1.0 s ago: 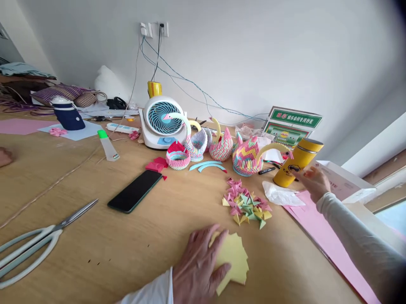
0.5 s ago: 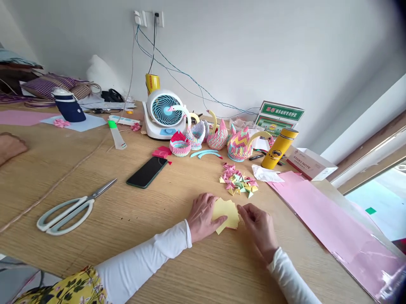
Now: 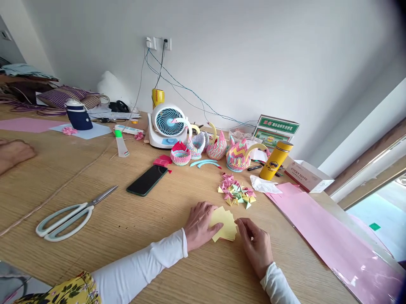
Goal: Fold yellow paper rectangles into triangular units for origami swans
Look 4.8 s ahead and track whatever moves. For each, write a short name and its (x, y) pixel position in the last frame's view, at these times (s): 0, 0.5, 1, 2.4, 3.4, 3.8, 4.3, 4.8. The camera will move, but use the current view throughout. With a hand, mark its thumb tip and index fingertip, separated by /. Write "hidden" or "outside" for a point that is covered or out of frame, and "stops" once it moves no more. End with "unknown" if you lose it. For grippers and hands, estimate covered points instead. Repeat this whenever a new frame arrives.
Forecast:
yellow paper rectangle: (225, 223) (223, 218) (230, 217) (231, 224) (234, 221) (238, 223) (247, 209) (247, 210)
left hand: (221, 225)/(219, 210) (219, 213)/(218, 213) (227, 217)/(220, 221) (229, 219)/(229, 223) (233, 230)/(229, 238) (244, 217)/(238, 217) (245, 211)/(240, 204) (243, 217)/(246, 208)
right hand: (238, 223)/(235, 227) (240, 220)/(238, 217) (241, 219)/(240, 218) (244, 222)/(239, 224) (237, 221)/(238, 211) (240, 219)/(246, 203) (249, 215)/(247, 220) (249, 214)/(246, 220)

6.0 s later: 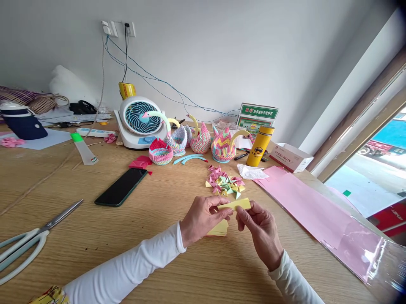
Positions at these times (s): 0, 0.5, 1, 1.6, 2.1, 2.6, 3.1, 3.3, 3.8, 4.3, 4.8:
yellow paper rectangle: (234, 204) (234, 206) (233, 206) (231, 202) (226, 195) (225, 202) (230, 201) (230, 204) (231, 203) (231, 203) (233, 210)
left hand: (234, 211)/(234, 206) (235, 211)/(235, 213) (235, 209)/(234, 220) (234, 204)/(226, 215) (230, 196)/(228, 199) (236, 202)/(233, 205) (235, 202)/(226, 206) (236, 208)/(226, 214) (235, 206)/(227, 210) (234, 205)/(229, 206) (236, 206)/(232, 204)
right hand: (238, 210)/(238, 218) (243, 206)/(238, 218) (241, 200)/(238, 212) (236, 198)/(236, 207) (229, 204)/(228, 213) (229, 208)/(232, 222) (233, 206)/(235, 219) (235, 204)/(234, 212) (237, 205)/(235, 211) (236, 206)/(235, 206) (238, 207)/(238, 207)

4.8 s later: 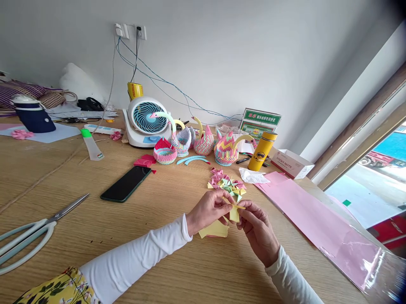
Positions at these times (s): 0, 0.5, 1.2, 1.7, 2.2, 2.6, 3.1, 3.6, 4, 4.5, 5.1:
left hand: (238, 207)/(234, 205) (234, 205)/(236, 208) (233, 195)/(237, 209) (239, 209)/(238, 209) (241, 208)/(239, 208) (241, 207)/(239, 209) (241, 207)/(239, 208) (242, 206)/(240, 208) (242, 208)/(240, 208) (244, 208)/(238, 212) (238, 199)/(237, 205)

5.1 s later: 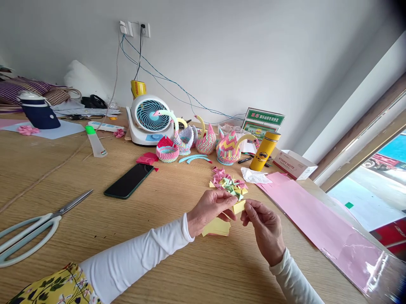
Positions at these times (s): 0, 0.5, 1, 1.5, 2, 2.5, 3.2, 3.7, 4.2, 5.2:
yellow paper rectangle: (239, 207) (238, 212) (238, 203) (233, 204) (234, 200) (235, 199) (240, 198) (242, 208) stops
left hand: (241, 198)/(240, 204) (243, 208)/(241, 206) (234, 200)/(225, 198) (236, 198)/(232, 210) (239, 200)/(238, 211) (243, 209)/(237, 211) (240, 204)/(238, 207) (244, 209)/(239, 212) (243, 212)/(239, 212) (235, 211)/(234, 211)
right hand: (247, 207)/(242, 203) (244, 207)/(240, 203) (244, 213)/(242, 208) (244, 216)/(235, 210) (240, 209)/(239, 209) (243, 207)/(244, 207) (240, 209)/(239, 214) (244, 207)/(242, 203) stops

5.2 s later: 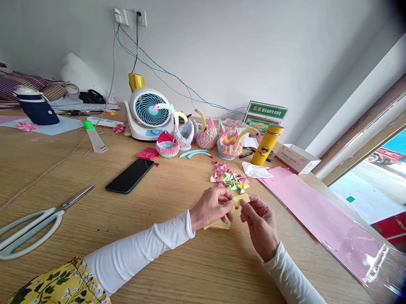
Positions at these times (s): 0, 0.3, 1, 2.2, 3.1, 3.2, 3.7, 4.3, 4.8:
yellow paper rectangle: (240, 200) (240, 202) (238, 204) (238, 206) (238, 207) (238, 207) (239, 207) (241, 208) (243, 209)
left hand: (236, 205)/(235, 205) (240, 201)/(237, 204) (241, 199)/(236, 205) (243, 206)/(236, 205) (243, 204)/(237, 205) (243, 204)/(236, 205) (242, 205)/(239, 203) (243, 207)/(241, 205) (244, 204)/(245, 202)

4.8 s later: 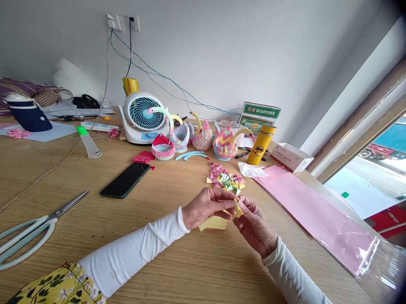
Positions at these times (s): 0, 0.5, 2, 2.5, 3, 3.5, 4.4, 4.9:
yellow paper rectangle: (237, 209) (234, 199) (236, 198) (235, 199) (234, 198) (234, 197) (231, 193) (233, 204)
left hand: (237, 204)/(238, 201) (234, 194)/(232, 192) (239, 203)/(235, 204) (238, 205)/(233, 206) (237, 202)/(233, 204) (236, 202)/(233, 200) (229, 197)/(226, 188) (231, 204)/(231, 202)

